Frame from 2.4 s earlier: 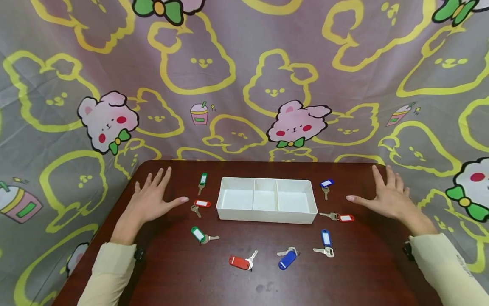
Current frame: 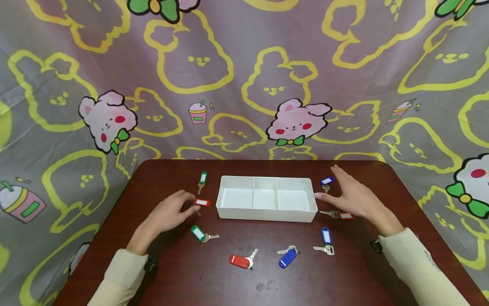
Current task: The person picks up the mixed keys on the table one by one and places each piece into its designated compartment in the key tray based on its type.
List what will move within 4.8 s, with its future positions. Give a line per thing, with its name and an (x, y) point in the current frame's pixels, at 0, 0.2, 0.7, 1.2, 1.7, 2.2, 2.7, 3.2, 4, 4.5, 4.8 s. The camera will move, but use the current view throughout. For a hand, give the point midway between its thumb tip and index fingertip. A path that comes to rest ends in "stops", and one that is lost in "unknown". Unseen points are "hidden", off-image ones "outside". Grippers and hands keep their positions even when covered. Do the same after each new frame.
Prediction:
left hand: (196, 205) (195, 201) (194, 192) (196, 186) (198, 183) (201, 179) (204, 178) (205, 178) unknown
right hand: (325, 181) (322, 184) (314, 188) (308, 191) (302, 192) stops

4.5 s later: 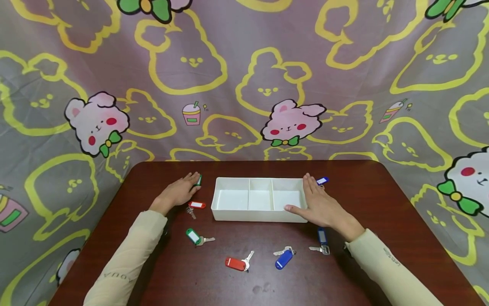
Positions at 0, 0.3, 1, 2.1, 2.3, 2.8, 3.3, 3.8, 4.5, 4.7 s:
key with green tag: (199, 181) (199, 181) (200, 181) (200, 182) (199, 182) (197, 183) (199, 183) (201, 179) (214, 181) (216, 181)
left hand: (199, 182) (199, 182) (199, 183) (197, 179) (196, 178) (194, 178) (196, 178) (199, 174) (211, 173) (214, 172)

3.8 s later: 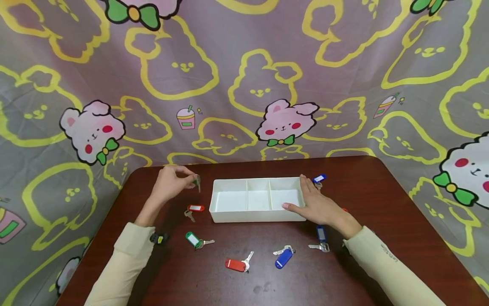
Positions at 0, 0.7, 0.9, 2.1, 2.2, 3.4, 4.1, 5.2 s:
key with green tag: (197, 182) (209, 183) (211, 183) (234, 174) (236, 174) (253, 172) (266, 173) (287, 176)
left hand: (196, 177) (207, 176) (210, 174) (233, 168) (236, 167) (254, 164) (268, 164) (290, 168)

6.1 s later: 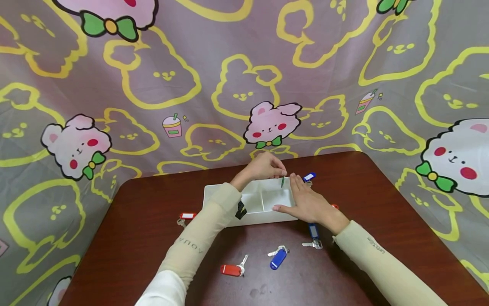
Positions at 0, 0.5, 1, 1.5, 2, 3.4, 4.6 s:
key with green tag: (283, 182) (282, 183) (283, 186) (284, 188) (280, 195) stops
left hand: (285, 174) (285, 175) (286, 180) (287, 182) (284, 182) (268, 185) (246, 192)

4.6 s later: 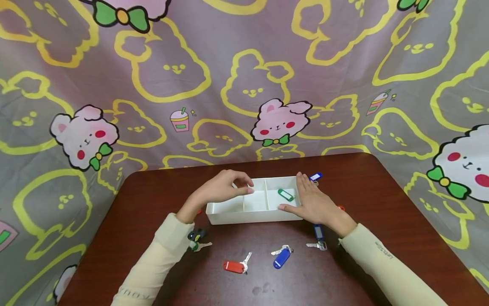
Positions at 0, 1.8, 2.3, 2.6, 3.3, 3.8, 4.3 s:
left hand: (253, 190) (211, 187) (204, 190) (201, 196) (193, 202) (189, 206) (187, 208)

